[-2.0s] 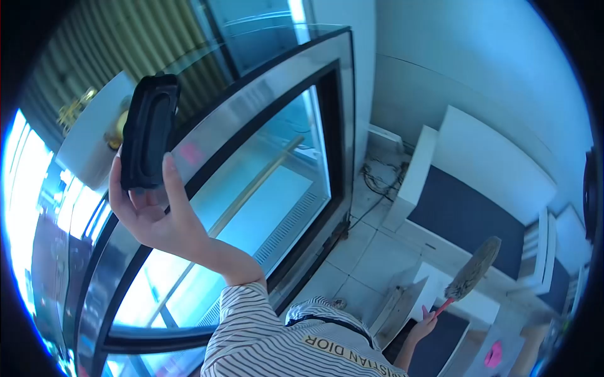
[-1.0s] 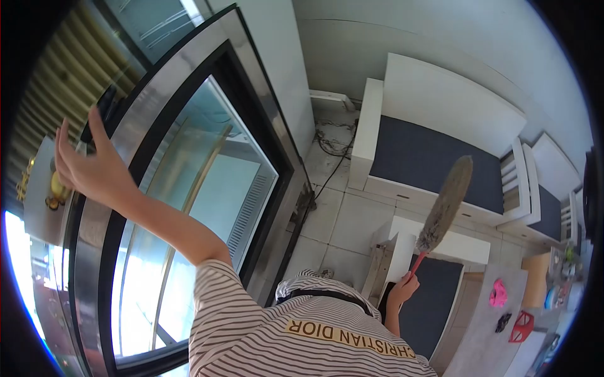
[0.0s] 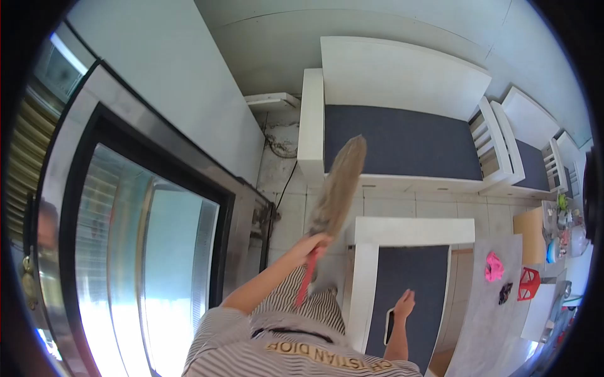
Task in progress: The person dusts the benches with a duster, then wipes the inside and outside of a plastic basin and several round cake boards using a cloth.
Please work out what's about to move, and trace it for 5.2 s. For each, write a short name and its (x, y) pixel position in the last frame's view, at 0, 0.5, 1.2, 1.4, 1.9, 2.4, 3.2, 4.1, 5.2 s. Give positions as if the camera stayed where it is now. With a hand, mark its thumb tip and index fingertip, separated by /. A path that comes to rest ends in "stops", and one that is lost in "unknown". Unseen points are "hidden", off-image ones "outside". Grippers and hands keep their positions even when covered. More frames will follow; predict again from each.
brown fluffy duster with red handle: (332, 205) (299, 178) (306, 84) (328, 71) (332, 128) (315, 77) (283, 61) (332, 94) (400, 73)
left hand: (328, 237)/(325, 242) (291, 209)/(289, 210) (313, 110)/(314, 114) (283, 167)/(280, 170) (329, 163)/(327, 178) (323, 185)/(323, 193) (278, 179)/(279, 182) (315, 179)/(314, 184) (378, 236)/(373, 241)
right hand: (410, 291)/(407, 294) (395, 257)/(396, 257) (335, 110)/(337, 114) (348, 90)/(350, 90) (354, 102)/(352, 101) (321, 47)/(320, 47) (294, 46)/(295, 47) (363, 99)/(366, 102) (416, 59)/(417, 60)

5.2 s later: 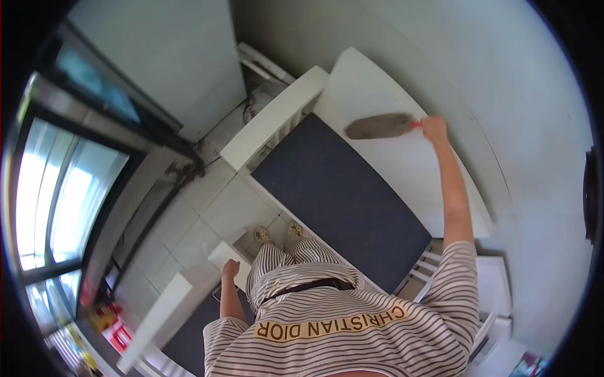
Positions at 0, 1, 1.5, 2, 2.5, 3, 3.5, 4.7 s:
brown fluffy duster with red handle: (390, 125) (369, 96) (442, 159) (456, 170) (363, 73) (481, 237) (463, 243) (447, 278)
left hand: (240, 263)/(235, 263) (239, 191)/(239, 191) (282, 251)/(279, 250) (294, 212)/(291, 212) (241, 201)/(240, 198) (307, 200)/(305, 200) (338, 252)/(333, 250) (373, 258)/(368, 255)
right hand: (425, 125)/(426, 126) (405, 100)/(405, 99) (472, 175)/(473, 174) (443, 208)/(440, 215) (363, 112)/(364, 118) (459, 253)/(454, 257) (440, 248)/(431, 246) (426, 288)/(421, 289)

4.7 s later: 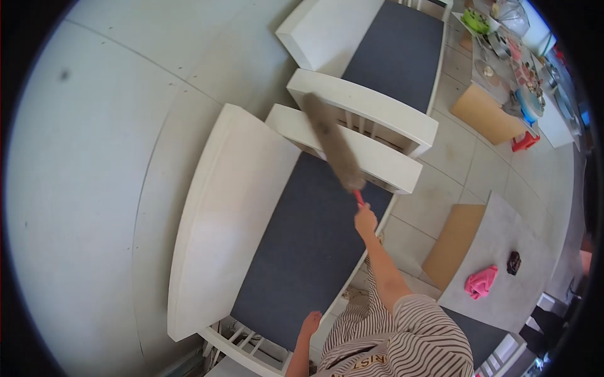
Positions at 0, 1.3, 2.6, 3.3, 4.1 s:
brown fluffy duster with red handle: (340, 156) (388, 128) (378, 195) (216, 261) (191, 338)
left hand: (320, 315)/(320, 314) (343, 275)/(340, 273) (318, 331)/(317, 332) (389, 340)/(391, 338) (363, 337)/(364, 336)
right hand: (361, 205)/(365, 209) (392, 193)/(393, 196) (426, 240)/(432, 242) (198, 242)/(199, 239) (176, 323)/(175, 319)

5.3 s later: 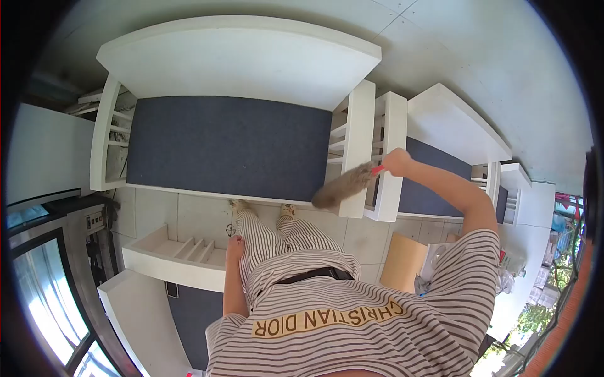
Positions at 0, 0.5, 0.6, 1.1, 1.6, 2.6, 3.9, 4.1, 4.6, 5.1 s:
brown fluffy duster with red handle: (351, 182) (358, 183) (364, 215) (419, 137) (401, 187) (400, 133) (419, 159) (435, 135) (484, 125) (492, 147)
left hand: (242, 239)/(240, 237) (236, 245)/(236, 244) (233, 241)/(231, 240) (263, 231)/(261, 230) (351, 266)/(344, 263) (357, 247)/(350, 245) (400, 253)/(394, 252) (396, 255)/(390, 255) (360, 247)/(354, 247) (360, 230)/(355, 231)
right hand: (391, 166)/(394, 166) (401, 194)/(406, 194) (407, 208)/(413, 204) (449, 175)/(453, 179) (429, 216)/(429, 216) (408, 171)/(405, 177) (445, 172)/(446, 172) (450, 161)/(450, 162) (481, 163)/(477, 167) (488, 175)/(486, 177)

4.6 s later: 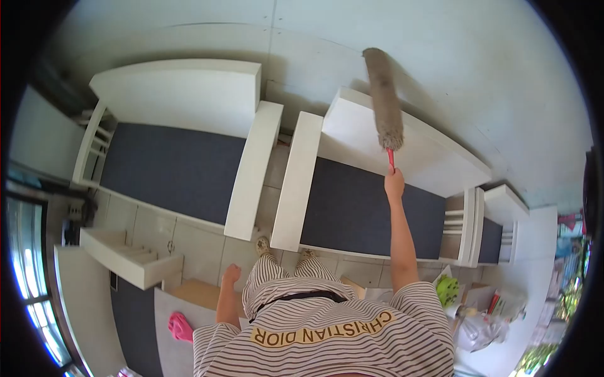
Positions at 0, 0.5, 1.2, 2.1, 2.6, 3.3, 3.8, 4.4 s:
brown fluffy duster with red handle: (387, 111) (426, 147) (472, 173) (409, 189) (374, 106) (453, 167) (382, 150) (386, 151)
left hand: (240, 269)/(237, 269) (245, 251)/(242, 253) (364, 252)/(358, 250) (345, 260)/(339, 258) (285, 279)/(281, 280) (326, 269)/(320, 270) (315, 282)/(311, 282) (330, 275)/(323, 274)
right hand: (391, 165)/(392, 172) (425, 187)/(424, 191) (473, 207)/(472, 211) (434, 198)/(437, 198) (408, 93)/(413, 95) (455, 145)/(456, 145) (404, 137)/(404, 138) (406, 141)/(406, 143)

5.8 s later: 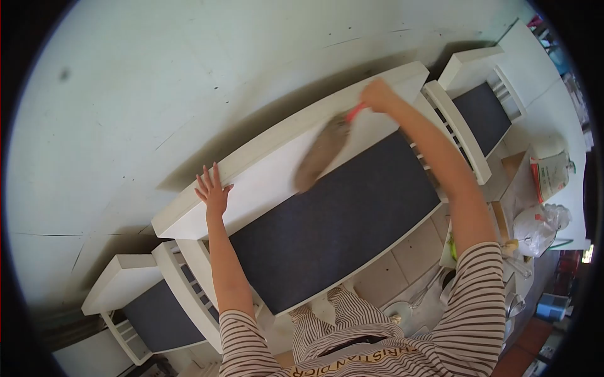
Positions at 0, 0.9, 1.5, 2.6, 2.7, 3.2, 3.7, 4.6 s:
brown fluffy duster with red handle: (328, 143) (321, 165) (358, 154) (320, 318) (343, 305) (381, 257) (364, 288) (453, 166)
left hand: (232, 187)/(215, 166) (232, 186)/(220, 163) (233, 186)/(221, 165) (268, 362)/(264, 354) (264, 370)/(259, 364) (308, 338)/(306, 330) (258, 323)/(254, 320) (376, 282)/(370, 279)
right hand: (372, 103)/(372, 103) (342, 145)/(344, 144) (353, 159)/(356, 159) (334, 318)/(333, 319) (357, 304)/(356, 304) (355, 277)/(356, 272) (379, 311)/(374, 317) (435, 196)/(434, 198)

